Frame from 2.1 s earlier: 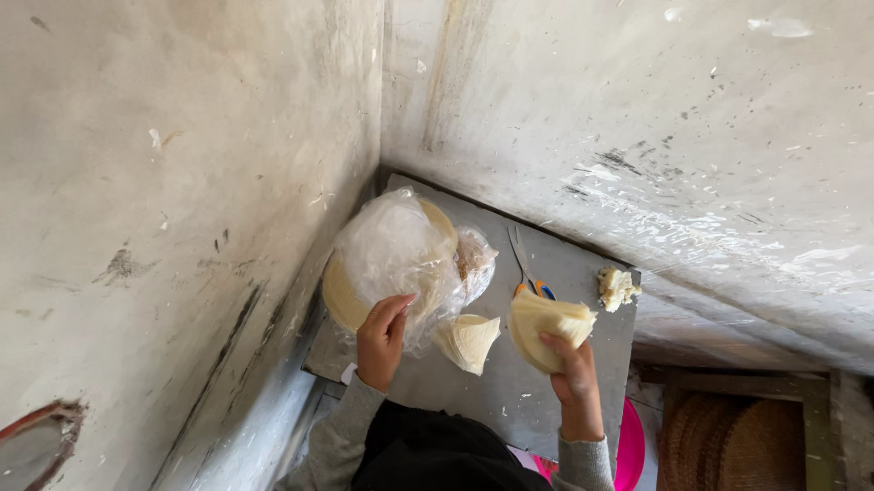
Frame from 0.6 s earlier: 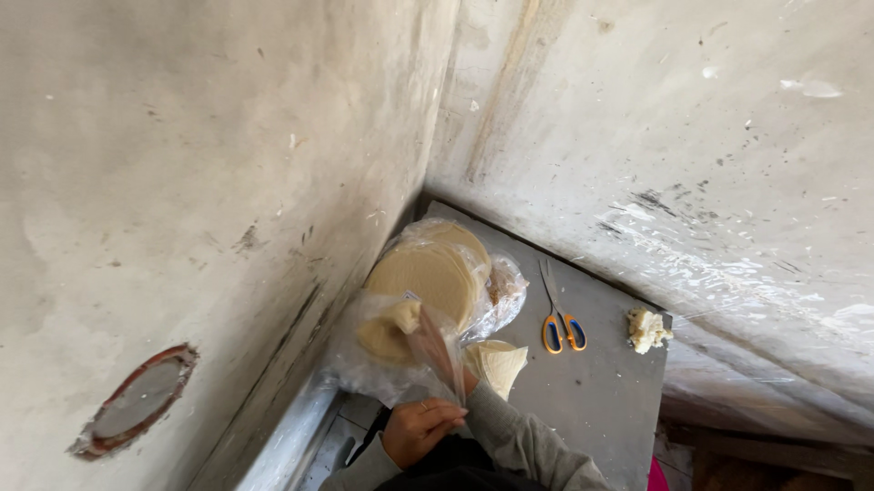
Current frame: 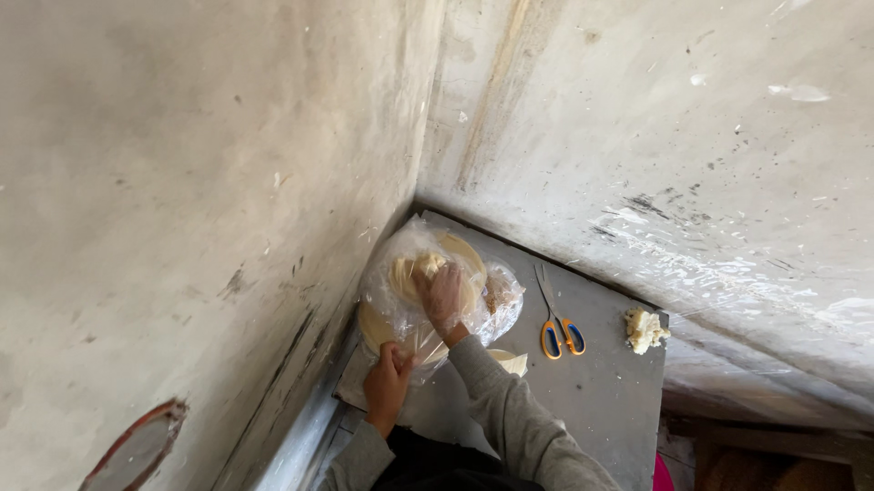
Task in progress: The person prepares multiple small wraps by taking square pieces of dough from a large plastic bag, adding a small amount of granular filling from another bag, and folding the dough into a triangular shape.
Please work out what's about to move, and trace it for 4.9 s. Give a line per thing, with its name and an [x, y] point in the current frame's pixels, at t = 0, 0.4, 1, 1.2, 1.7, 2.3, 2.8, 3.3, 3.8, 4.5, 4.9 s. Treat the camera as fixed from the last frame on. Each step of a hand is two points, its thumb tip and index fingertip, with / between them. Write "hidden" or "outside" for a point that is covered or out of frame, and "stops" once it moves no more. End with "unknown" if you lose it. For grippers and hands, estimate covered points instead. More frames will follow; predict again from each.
stack of wedge-shaped dough wrappers: [417, 273] [436, 285] stops
orange and blue scissors: [554, 318] [554, 318] [560, 320] [567, 323] [466, 229] [479, 257] stops
small plastic bag of brown granular filling: [501, 296] [501, 296] [501, 296] [501, 296] [501, 296] [502, 295] [515, 308] [574, 335] [580, 330] [580, 330] [568, 327]
small white rectangular card: [384, 400] [384, 400] [384, 400] [384, 400] [384, 400] [384, 400] [384, 400] [384, 400] [384, 400] [440, 407] [461, 403]
left hand: [414, 357]/[398, 349] [450, 371]/[446, 335] [430, 373]/[441, 338] [429, 372]/[443, 337] [428, 364]/[441, 328] [427, 368]/[440, 330] [427, 369]/[435, 330] [441, 369]/[450, 335] [447, 359]/[449, 343] [427, 403]/[424, 405] [447, 398]/[448, 404]
right hand: [420, 266]/[433, 267] [459, 358]/[449, 333] [558, 353]/[567, 329] [568, 343]/[576, 317] [478, 253]/[473, 227] [498, 292]/[511, 272] [546, 294]/[545, 287] [626, 330]/[621, 333] [607, 348]/[628, 345] [467, 402]/[467, 373] [576, 329]/[576, 321]

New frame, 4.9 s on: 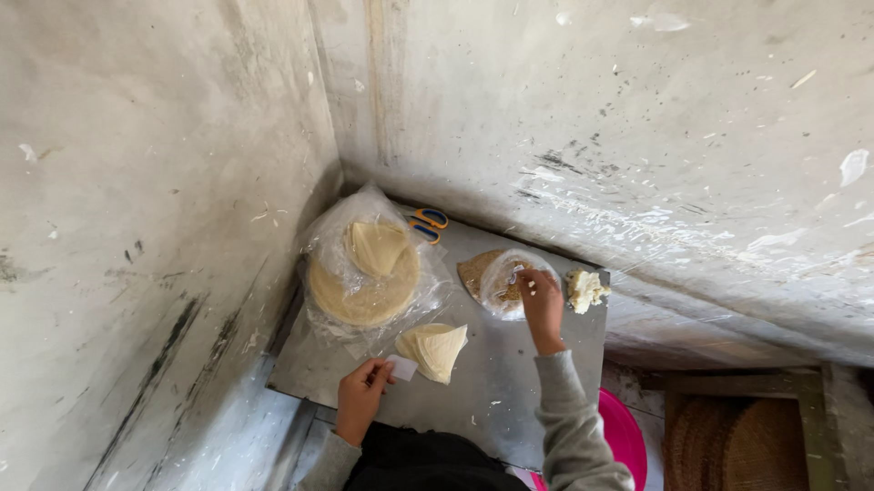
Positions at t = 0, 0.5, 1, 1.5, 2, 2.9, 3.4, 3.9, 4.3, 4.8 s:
small white rectangular card: [402, 367] [404, 365] [406, 366] [423, 369] [436, 376] [459, 377] [474, 379] [473, 376] [483, 350] [497, 357]
small crumpled white paper scrap: hidden [521, 279] [525, 286] [529, 293] [511, 299] [517, 284] [587, 298] [628, 360] hidden hidden
left hand: [391, 364]/[394, 369] [392, 364]/[396, 365] [394, 363]/[397, 367] [413, 368]/[417, 369] [427, 374]/[429, 378] [450, 379]/[451, 381] [463, 380]/[464, 383] [465, 376]/[463, 383] [471, 353]/[471, 356] [486, 353]/[493, 350]
right hand: [517, 282]/[517, 275] [526, 274]/[525, 271] [534, 266]/[535, 265] [539, 283]/[537, 281] [510, 306]/[516, 290] [534, 285]/[527, 285] [599, 307]/[598, 301] [639, 358]/[641, 355] [547, 344]/[547, 332] [511, 354]/[504, 349]

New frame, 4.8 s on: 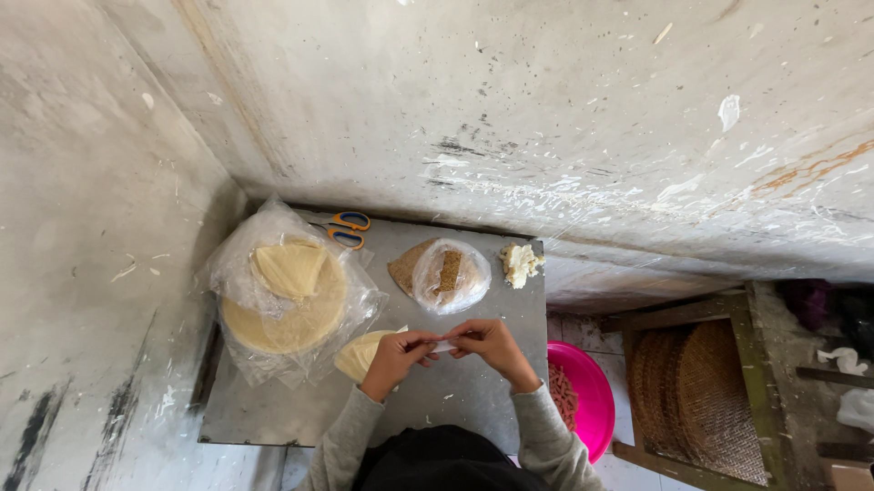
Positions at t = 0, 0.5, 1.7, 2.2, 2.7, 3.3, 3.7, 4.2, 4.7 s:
small plastic bag of brown granular filling: [442, 274] [442, 274] [446, 270] [449, 273] [446, 286] [438, 244] [432, 256] [440, 256] [432, 274]
small white rectangular card: [442, 345] [457, 296] [470, 265] [469, 262] [477, 263] [474, 253] [458, 259] [461, 255] [464, 252]
left hand: [431, 344]/[438, 338] [397, 338]/[407, 342] [434, 260]/[428, 255] [434, 252]/[434, 257] [413, 269]/[416, 275] [414, 266]/[413, 268] [425, 274]/[397, 255] [416, 230]/[415, 223] [416, 263]/[412, 257]
right hand: [455, 339]/[448, 335] [475, 297]/[468, 290] [481, 260]/[478, 257] [477, 262]/[475, 254] [482, 268]/[481, 260] [482, 252]/[478, 247] [470, 255]/[469, 252] [462, 224]/[460, 222] [468, 242]/[467, 244]

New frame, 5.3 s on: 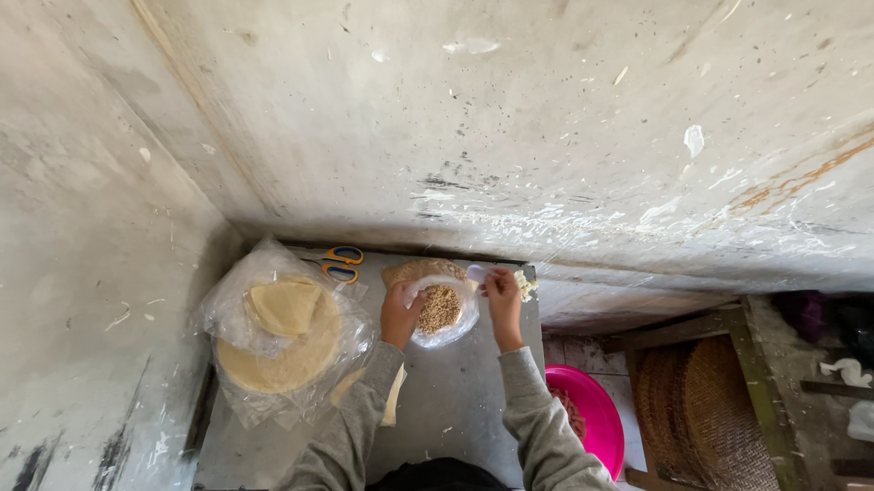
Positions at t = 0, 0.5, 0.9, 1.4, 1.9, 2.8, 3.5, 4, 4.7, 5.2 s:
stack of wedge-shaped dough wrappers: [371, 391] [371, 391] [371, 391] [371, 391] [371, 391] [383, 395] [394, 383] [449, 409] [408, 377] [395, 377]
small white rectangular card: [477, 274] [467, 305] [482, 326] hidden hidden [433, 316] stops
single thin triangular dough wrapper: hidden hidden hidden hidden hidden hidden hidden hidden [537, 343] [513, 381]
left hand: [423, 293]/[410, 283] [409, 299]/[411, 296] [390, 281]/[393, 286] [415, 308]/[385, 293] [443, 339]/[418, 314] [383, 386]/[374, 361] [401, 384]/[389, 368] [434, 432]/[421, 380] [391, 377]/[387, 356] [524, 433]/[523, 421]
right hand: [487, 280]/[485, 276] [460, 309]/[473, 305] [482, 291]/[478, 298] [479, 291]/[478, 291] [452, 289]/[443, 291] [445, 320]/[447, 309] [408, 397]/[416, 381] [462, 443]/[480, 413] [526, 365]/[526, 348] [583, 334]/[578, 330]

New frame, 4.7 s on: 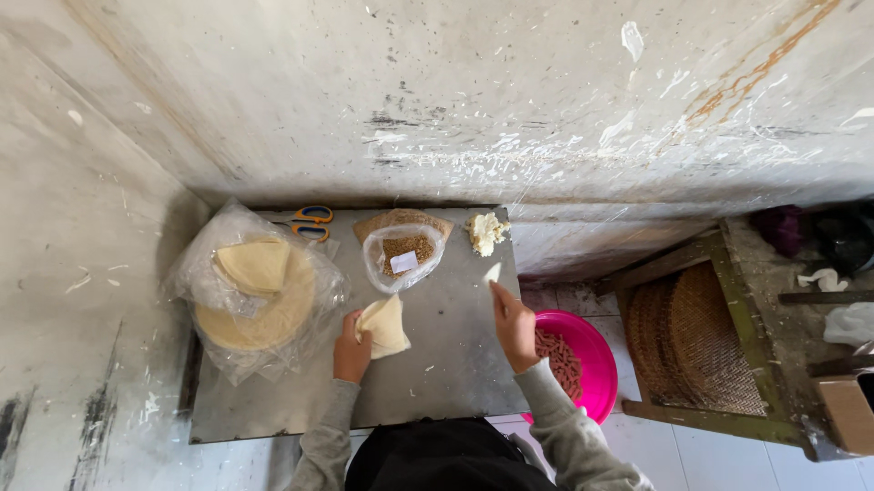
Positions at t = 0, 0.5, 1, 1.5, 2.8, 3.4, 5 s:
single thin triangular dough wrapper: [492, 274] [470, 313] [470, 313] [470, 313] [450, 307] [445, 307] [441, 300]
left hand: [367, 330]/[362, 311] [493, 363]/[493, 353] [599, 486]/[607, 481] [450, 134]/[451, 136] [448, 308]/[441, 306] [444, 304]/[433, 292] [443, 307]/[434, 294]
right hand: [496, 303]/[494, 286] [551, 268]/[547, 264] [684, 233]/[681, 229] [413, 336]/[422, 308] [503, 271]/[484, 248] [496, 264]/[482, 254] [495, 243]/[495, 226]

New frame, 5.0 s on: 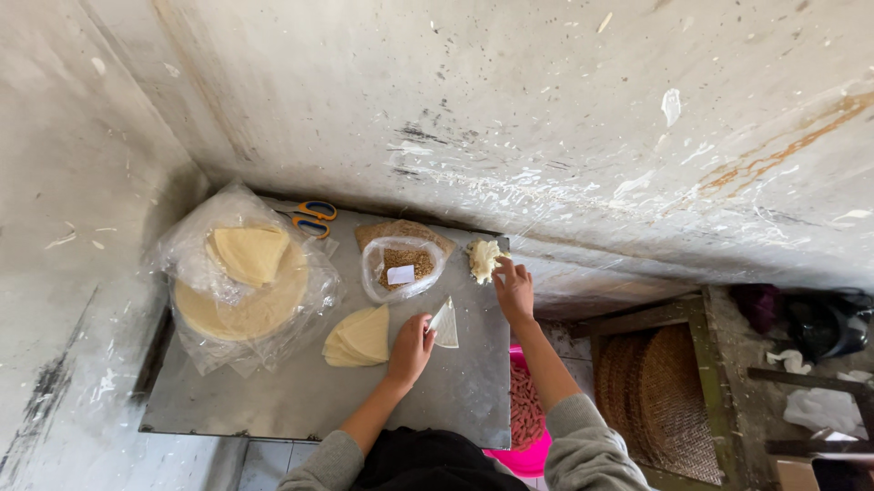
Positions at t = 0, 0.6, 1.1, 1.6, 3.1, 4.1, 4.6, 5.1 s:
right hand: [495, 276]/[498, 259] [609, 227]/[627, 216] [523, 276]/[518, 267] [468, 329]/[453, 298] [475, 324]/[454, 299] [496, 312]/[488, 279] [483, 316]/[465, 293] [467, 323]/[454, 296]

